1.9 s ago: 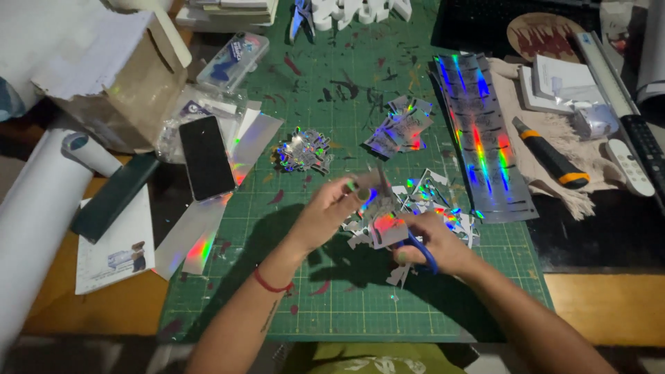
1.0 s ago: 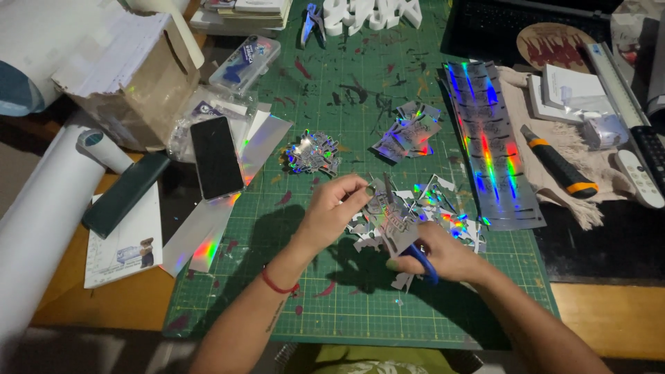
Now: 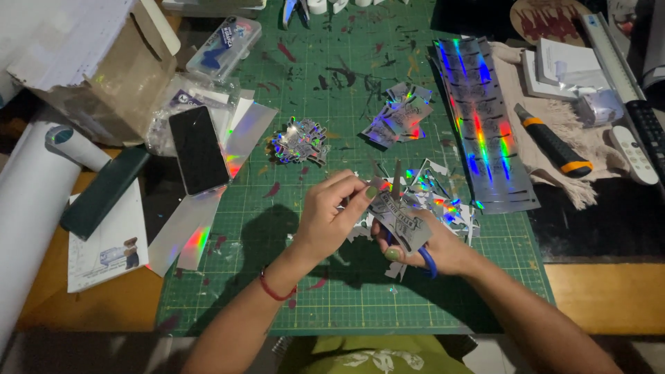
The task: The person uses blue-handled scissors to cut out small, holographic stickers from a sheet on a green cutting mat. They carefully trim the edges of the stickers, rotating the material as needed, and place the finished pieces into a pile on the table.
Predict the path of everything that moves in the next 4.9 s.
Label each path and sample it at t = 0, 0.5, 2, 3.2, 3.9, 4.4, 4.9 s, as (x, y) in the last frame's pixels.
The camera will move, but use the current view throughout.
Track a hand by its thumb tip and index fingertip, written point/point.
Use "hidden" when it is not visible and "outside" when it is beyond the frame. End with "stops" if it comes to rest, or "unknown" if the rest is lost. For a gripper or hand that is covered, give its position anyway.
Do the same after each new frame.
small holographic sticker sheet: (399, 218) (412, 207) (396, 208) (397, 204) (380, 213) (389, 221) (391, 222)
left hand: (372, 189)/(369, 207) (383, 197)/(371, 217) (365, 181)/(360, 200) (373, 188)/(378, 191) (363, 182)/(364, 207) (373, 188)/(362, 219) (375, 190)/(361, 220)

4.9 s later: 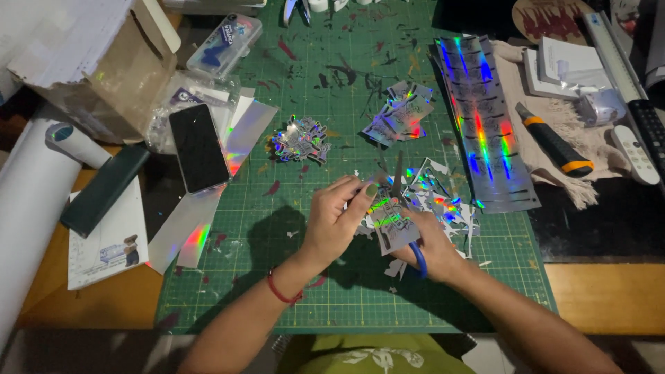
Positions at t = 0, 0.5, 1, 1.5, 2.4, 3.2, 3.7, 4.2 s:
blue-handled scissors: (399, 213) (398, 210) (404, 200) (454, 169) (419, 195) (386, 217) stops
small holographic sticker sheet: (391, 219) (390, 216) (367, 212) (397, 202) (364, 194) (355, 190) stops
left hand: (375, 188)/(360, 218) (370, 185)/(364, 215) (368, 184)/(358, 202) (381, 199)/(390, 193) (380, 193)/(382, 197) (372, 188)/(375, 184) (371, 195)/(373, 189) (375, 195)/(374, 190)
right hand: (383, 245)/(386, 236) (380, 247)/(388, 239) (390, 225)/(389, 225) (429, 181)/(427, 185) (389, 223)/(392, 217) (367, 267)/(369, 240) (367, 262)/(373, 239) (373, 259)/(377, 238)

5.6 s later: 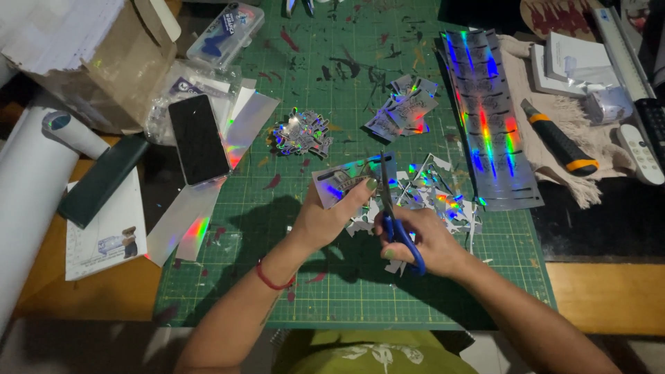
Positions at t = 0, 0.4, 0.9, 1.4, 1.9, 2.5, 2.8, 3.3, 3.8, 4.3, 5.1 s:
blue-handled scissors: (389, 211) (400, 206) (398, 201) (406, 196) (408, 195) (402, 196) (402, 194) (395, 203) (391, 207) (390, 212) (388, 213)
small holographic sticker sheet: (353, 180) (362, 179) (364, 176) (385, 176) (387, 176) (364, 175) (360, 170) (353, 167) (355, 172) (354, 169) (351, 166)
left hand: (368, 191)/(373, 190) (387, 195)/(391, 176) (350, 176)/(360, 169) (372, 184)/(368, 205) (373, 184)/(369, 210) (364, 173)/(365, 188) (355, 164)/(359, 163) (351, 167)/(350, 193) (357, 165)/(330, 204) (354, 165)/(331, 197) (358, 168)/(334, 194)
right hand: (382, 251)/(380, 237) (389, 247)/(382, 233) (390, 245)/(393, 231) (394, 243)/(378, 220) (395, 244)/(380, 225) (391, 241)/(395, 227) (391, 235)/(396, 224) (383, 245)/(388, 231) (384, 249)/(383, 235) (388, 253)/(388, 241) (388, 253)/(389, 243)

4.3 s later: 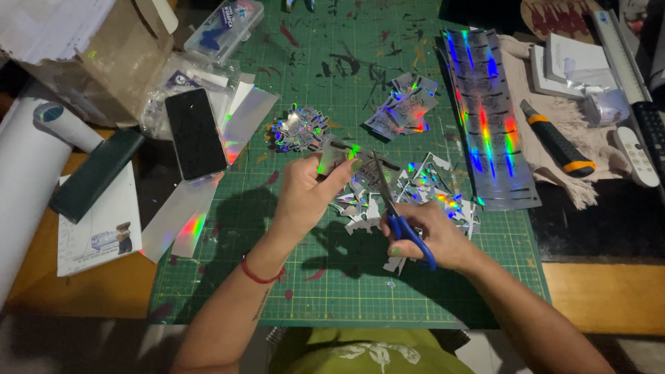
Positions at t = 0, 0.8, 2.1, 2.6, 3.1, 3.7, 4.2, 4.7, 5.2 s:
blue-handled scissors: (391, 210) (389, 211) (402, 201) (404, 198) stops
small holographic sticker sheet: (355, 166) (353, 163) (365, 174) (373, 177) (383, 179) (382, 179) (396, 181) (387, 181) (385, 182)
left hand: (356, 162)/(332, 194) (360, 165)/(335, 191) (363, 178)/(348, 200) (371, 176)/(351, 201) (381, 180)/(363, 207) (376, 180)/(359, 204) (389, 193)/(370, 215) (378, 189)/(359, 213) (377, 191)/(353, 214)
right hand: (389, 252)/(388, 239) (389, 252)/(389, 242) (400, 247)/(395, 236) stops

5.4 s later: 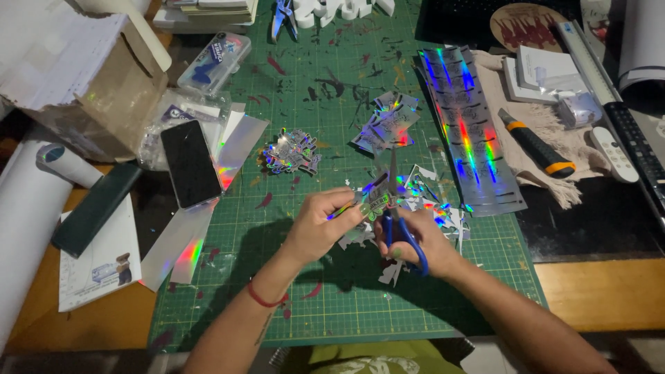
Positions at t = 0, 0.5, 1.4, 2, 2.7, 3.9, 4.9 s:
blue-handled scissors: (393, 208) (386, 211) (381, 222) (385, 216) (383, 219) (380, 215) (396, 199)
small holographic sticker sheet: (369, 197) (351, 207) (340, 226) (375, 234) (376, 235) (350, 224) (357, 198)
left hand: (366, 206)/(338, 227) (352, 206)/(326, 224) (344, 200)/(345, 207) (363, 206)/(363, 216) (366, 208)/(365, 219) (350, 200)/(354, 206) (343, 183)/(354, 185)
right hand: (387, 255)/(378, 242) (385, 257)/(383, 246) (378, 261)/(387, 249) (380, 266)/(382, 261) (379, 253)/(387, 254) (372, 245)/(378, 250) (384, 227)/(390, 241)

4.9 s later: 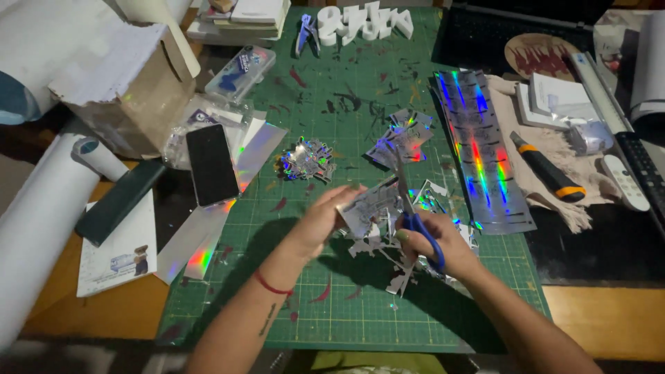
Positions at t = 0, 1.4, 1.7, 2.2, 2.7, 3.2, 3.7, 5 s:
blue-handled scissors: (408, 210) (404, 215) (414, 210) (403, 218) (399, 220) (399, 224) (403, 218) (395, 225)
small holographic sticker sheet: (371, 207) (361, 194) (370, 178) (362, 169) (360, 168) (361, 172) (368, 180) (359, 168)
left hand: (358, 192)/(369, 195) (379, 199)/(387, 219) (388, 184)/(390, 209) (374, 181)/(376, 210) (369, 189)/(369, 210) (368, 190)/(370, 206) (375, 193)/(376, 211) (367, 187)/(367, 206)
right hand: (396, 236)/(401, 250) (390, 240)/(392, 244) (395, 234)/(396, 237) (388, 244)/(391, 246) (383, 250)/(384, 248) (385, 256)/(380, 246) (396, 255)/(381, 248) (389, 260)/(387, 251)

